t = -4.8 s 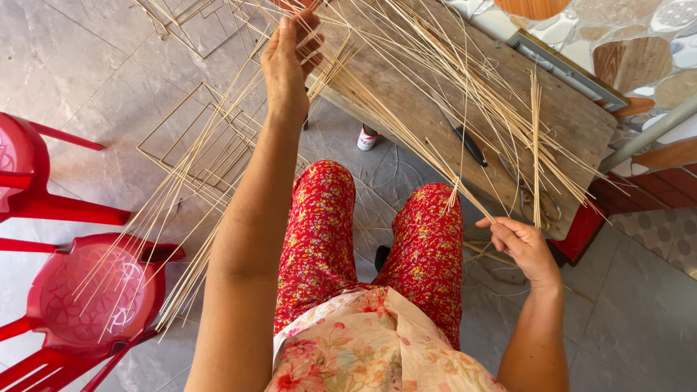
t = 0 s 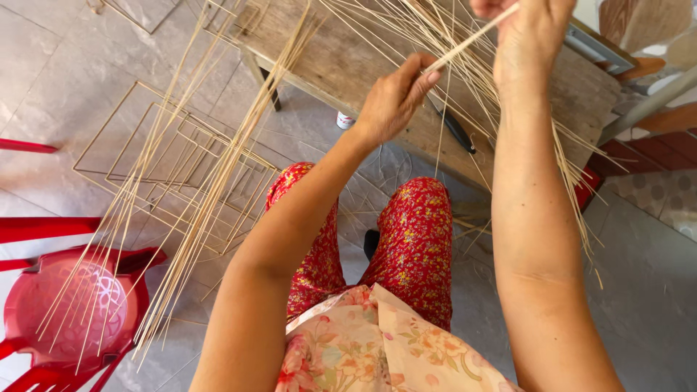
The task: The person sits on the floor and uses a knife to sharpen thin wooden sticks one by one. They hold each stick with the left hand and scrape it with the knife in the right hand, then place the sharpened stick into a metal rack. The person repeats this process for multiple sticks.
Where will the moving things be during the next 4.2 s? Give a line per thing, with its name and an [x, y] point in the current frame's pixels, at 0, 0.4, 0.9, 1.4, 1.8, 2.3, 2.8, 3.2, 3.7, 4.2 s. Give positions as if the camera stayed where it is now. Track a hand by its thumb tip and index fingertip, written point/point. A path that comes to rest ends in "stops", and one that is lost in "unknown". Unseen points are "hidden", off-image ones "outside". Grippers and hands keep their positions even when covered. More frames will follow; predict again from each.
long thin bamboo sticks: [466, 44] [390, 102] [289, 164] [206, 202] hidden hidden hidden hidden hidden hidden
black-handled knife: [449, 120] [449, 120] [449, 120] [449, 120] [449, 120] [449, 120] [462, 105] [500, 136] [403, 105] [392, 101]
left hand: [434, 77]/[433, 75] [272, 177]/[276, 178] [246, 218]/[253, 213] [188, 194]/[187, 195] [199, 198]/[195, 192] [212, 180]/[205, 169] [394, 149]/[398, 133] [402, 129]/[403, 121] [409, 115]/[402, 111] [392, 118]/[375, 92]
right hand: outside [438, 50]/[420, 72] [302, 125]/[295, 145] [344, 120]/[331, 123] [366, 129]/[355, 129] [454, 127]/[460, 119] [455, 125]/[466, 121] [501, 160]/[504, 158] [401, 138]/[409, 123] [454, 135]/[457, 137]

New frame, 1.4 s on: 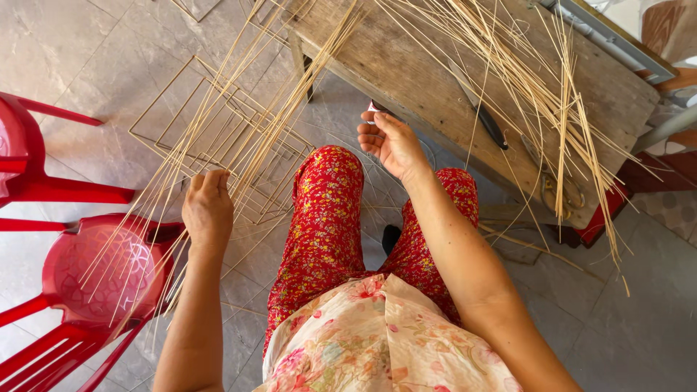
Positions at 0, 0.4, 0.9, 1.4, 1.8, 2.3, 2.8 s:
black-handled knife: [481, 111] [481, 111] [481, 111] [497, 107] [536, 136] [440, 101] [427, 98]
left hand: [226, 174]/[225, 175] [234, 180]/[231, 174] [250, 162]/[244, 151] [425, 146]/[431, 131] [434, 129]/[435, 121] [441, 116]/[434, 113] [424, 118]/[409, 92]
right hand: [378, 115]/[365, 117] [399, 125]/[388, 125] [485, 132]/[491, 124] [485, 131]/[496, 127] [532, 165]/[534, 164] [432, 137]/[441, 123] [484, 140]/[486, 142]

